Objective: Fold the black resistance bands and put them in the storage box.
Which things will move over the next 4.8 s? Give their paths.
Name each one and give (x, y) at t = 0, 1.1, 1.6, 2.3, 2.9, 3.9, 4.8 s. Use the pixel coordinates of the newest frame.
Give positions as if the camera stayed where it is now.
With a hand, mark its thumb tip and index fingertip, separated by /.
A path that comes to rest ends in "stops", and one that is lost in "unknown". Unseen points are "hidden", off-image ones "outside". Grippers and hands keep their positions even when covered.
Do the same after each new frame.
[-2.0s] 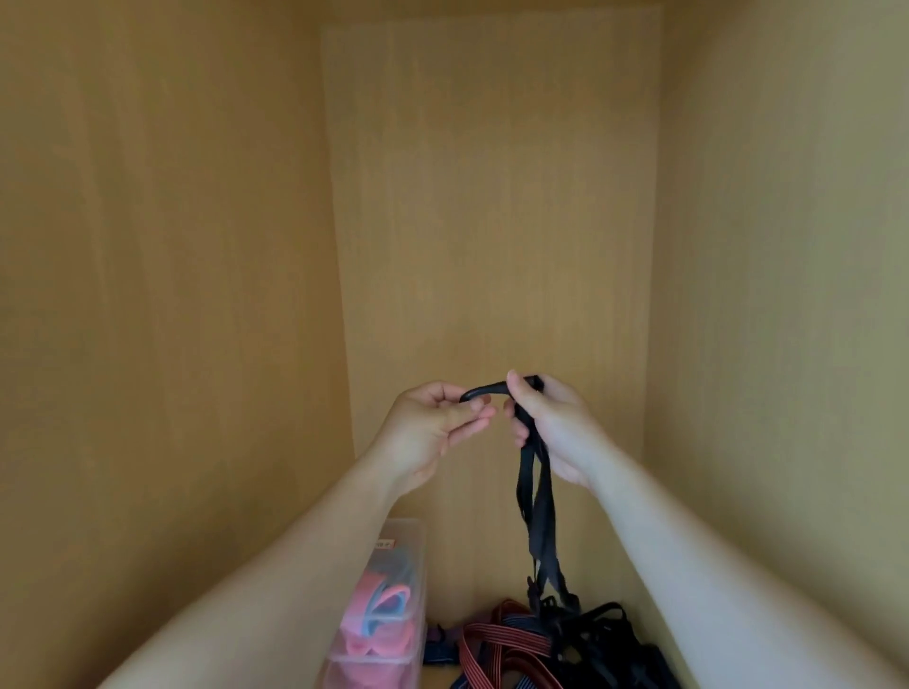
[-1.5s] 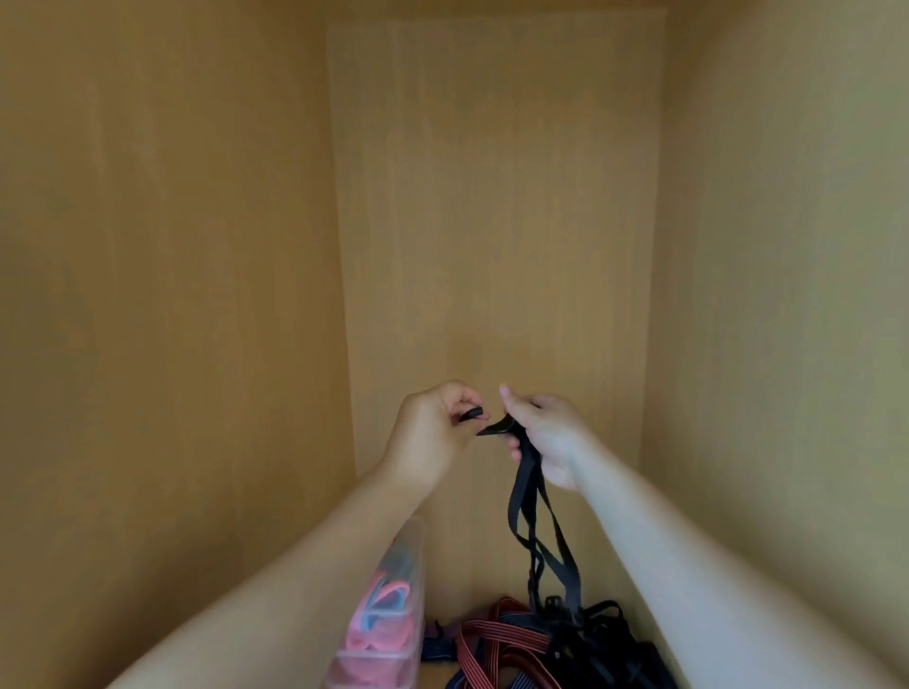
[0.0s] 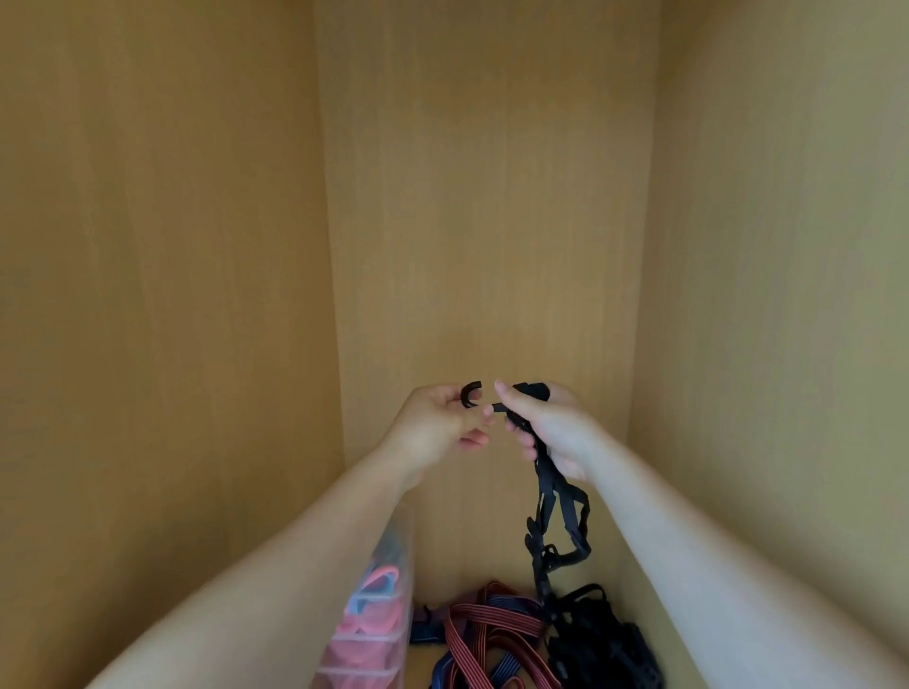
black resistance band with hooks: (545, 462) (543, 430) (556, 432) (553, 479) (514, 444) (518, 449) (513, 437)
left hand: (491, 409)/(480, 392) (491, 399)/(489, 398) (505, 409)/(502, 419) (529, 449)/(530, 432) (515, 424)/(518, 404) (518, 431)/(523, 417) (520, 421)/(520, 411)
right hand: (491, 381)/(502, 409) (505, 370)/(510, 395) (518, 368)/(521, 398) (508, 418)/(516, 437) (553, 523)/(542, 513) (545, 570)/(542, 546) (579, 578)/(564, 578)

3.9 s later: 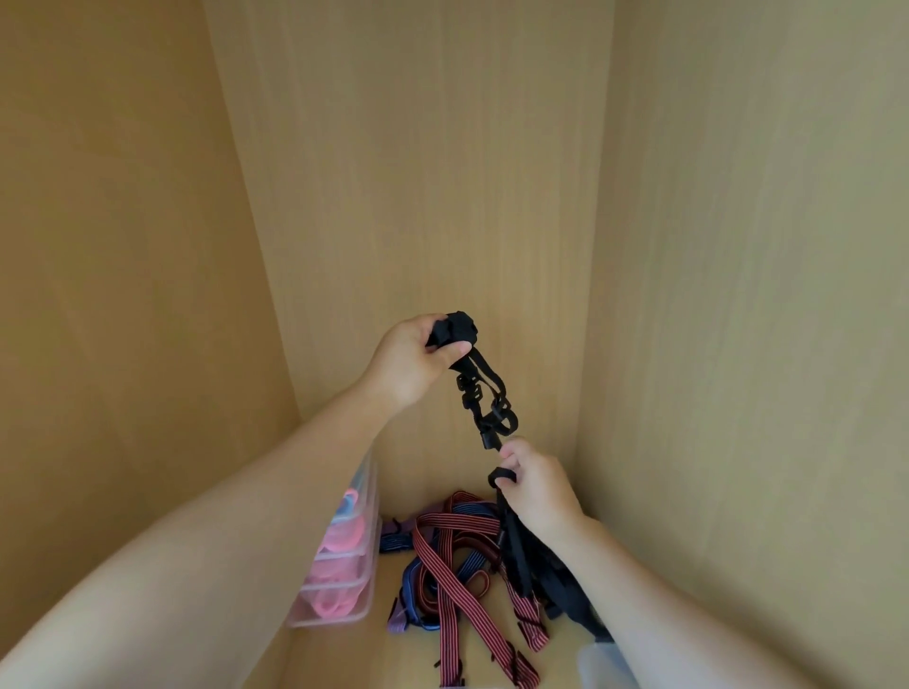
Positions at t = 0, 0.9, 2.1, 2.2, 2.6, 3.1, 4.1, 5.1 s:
black resistance band with hooks: (467, 361) (462, 350) (499, 396) (499, 397) (497, 396) (497, 394) (497, 426) (489, 467)
left hand: (467, 343)/(471, 327) (469, 332)/(469, 322) (467, 404)/(463, 380) (463, 405)/(453, 390) (460, 397)/(455, 399) (474, 396)/(466, 392) (467, 433)/(454, 412) (473, 519)/(474, 510)
right hand: (501, 476)/(499, 454) (534, 480)/(520, 481) (466, 362)/(478, 368) (463, 359)/(475, 367) (472, 347)/(472, 370) (465, 360)/(468, 376) (471, 387)/(467, 416) (463, 449)/(478, 467)

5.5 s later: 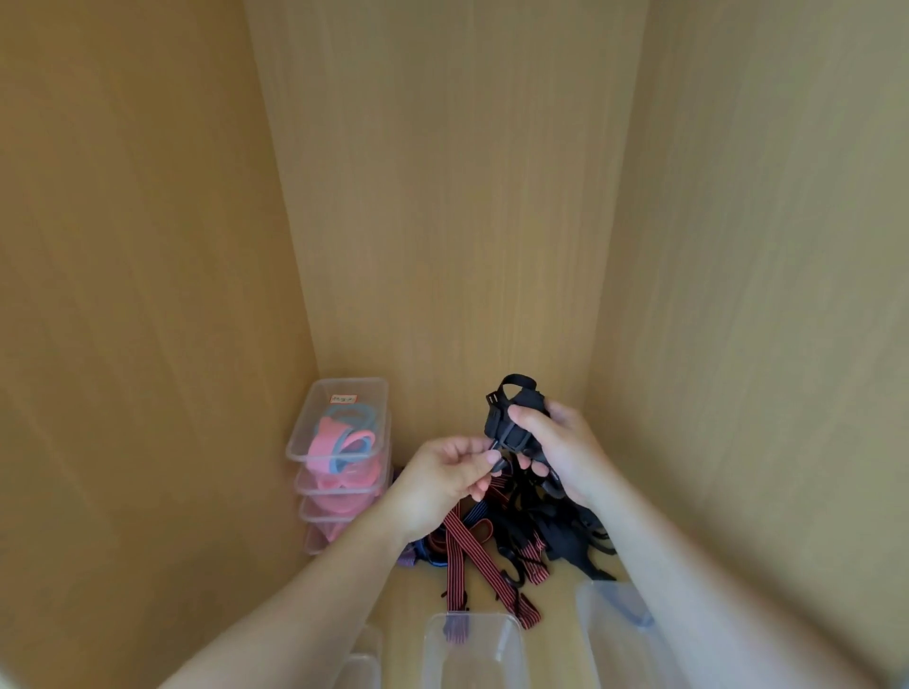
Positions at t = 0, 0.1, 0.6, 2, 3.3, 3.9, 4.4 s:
black resistance band with hooks: (511, 422) (509, 425) (491, 431) (514, 592) (494, 629) (482, 665) (468, 666)
left hand: (493, 458)/(502, 457) (497, 465)/(501, 464) (498, 475)/(492, 464) (514, 652)/(515, 618) (452, 644)/(473, 629) (443, 668)/(459, 662) (441, 655)/(450, 627)
right hand: (506, 410)/(505, 422) (504, 412)/(500, 424) (488, 428)/(472, 428) (536, 581)/(506, 584) (503, 665)/(490, 590) (478, 675)/(470, 609) (500, 682)/(469, 627)

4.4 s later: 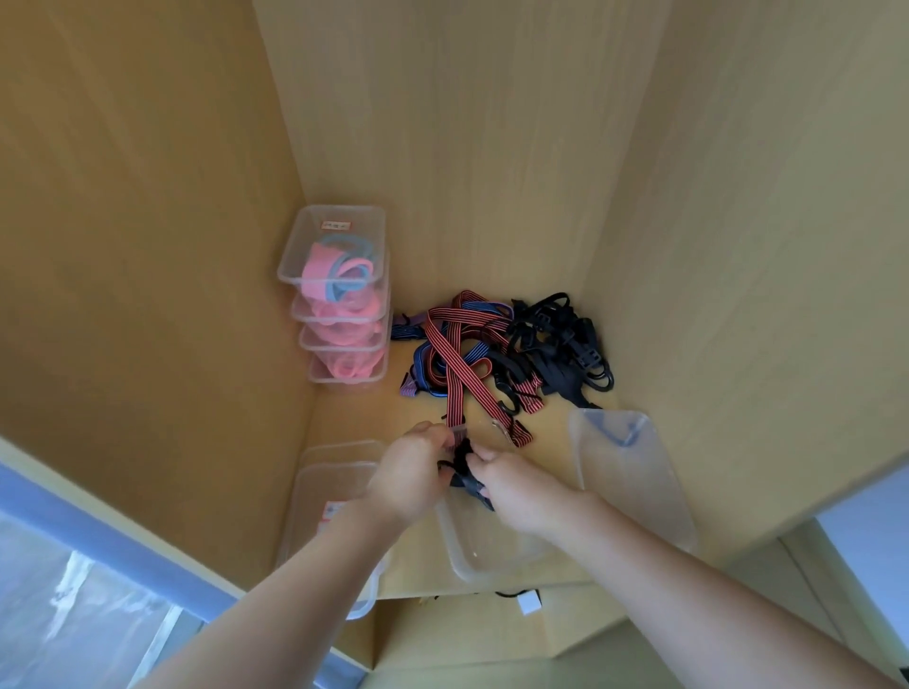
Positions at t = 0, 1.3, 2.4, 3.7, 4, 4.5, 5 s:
black resistance band with hooks: hidden hidden (534, 305) (523, 226) (552, 221) (537, 187) (531, 188)
clear plastic storage box: (486, 520) (489, 500) (512, 337) (512, 337) hidden hidden hidden
left hand: (442, 462)/(451, 442) (460, 431)/(471, 436) (510, 337)/(500, 313) (501, 177)/(501, 155) (472, 172)/(467, 181) (469, 98)/(475, 129) (486, 105)/(491, 96)
right hand: (494, 482)/(468, 443) (528, 427)/(537, 446) (541, 261)/(527, 260) (502, 178)/(495, 140) (515, 143)/(492, 140) (508, 87)/(504, 84) (531, 35)/(511, 88)

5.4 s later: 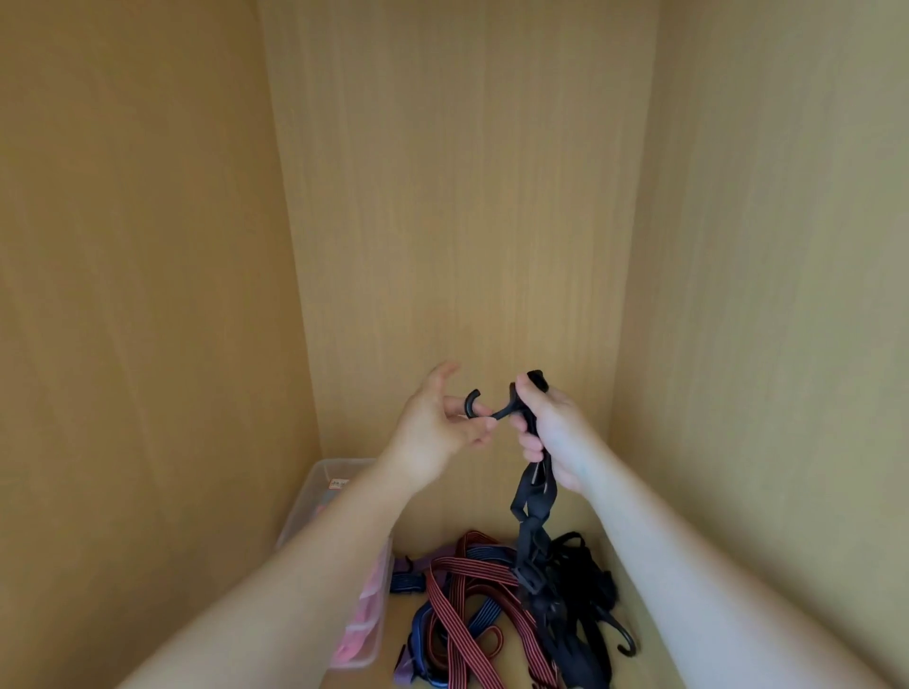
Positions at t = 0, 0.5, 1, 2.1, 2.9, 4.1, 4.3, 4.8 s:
black resistance band with hooks: (535, 483) (543, 479) (538, 474) (544, 465) (555, 449) (540, 428) (547, 426) (537, 428)
left hand: (490, 424)/(472, 377) (507, 426)/(502, 400) (500, 425)/(499, 416) (501, 423)/(487, 400) (522, 431)/(521, 410) (481, 409)/(484, 406) (513, 412)/(500, 407) (503, 420)/(490, 396)
right hand: (514, 375)/(510, 405) (523, 373)/(528, 403) (520, 369)/(513, 407) (516, 370)/(519, 403) (526, 365)/(516, 404) (506, 383)/(498, 409) (512, 385)/(504, 403) (498, 392)/(489, 413)

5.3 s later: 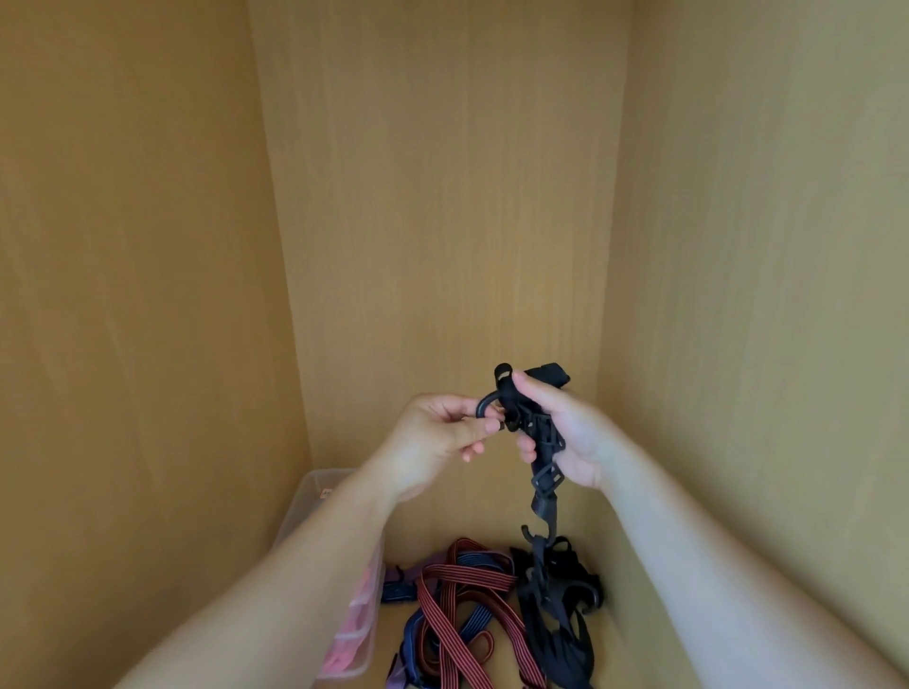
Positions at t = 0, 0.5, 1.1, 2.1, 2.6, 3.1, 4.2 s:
black resistance band with hooks: (535, 423) (526, 409) (508, 410) (512, 395) (508, 405) (508, 437) (496, 437)
left hand: (497, 427)/(500, 418) (497, 416)/(487, 396) (467, 418)/(471, 401) (492, 394)/(485, 408) (484, 415)/(461, 424) (507, 436)/(502, 441) (491, 438)/(488, 416)
right hand: (506, 374)/(485, 411) (508, 370)/(486, 406) (491, 387)/(478, 416) (501, 356)/(477, 394) (493, 378)/(489, 398) (482, 414)/(484, 429) (527, 544)/(499, 520)

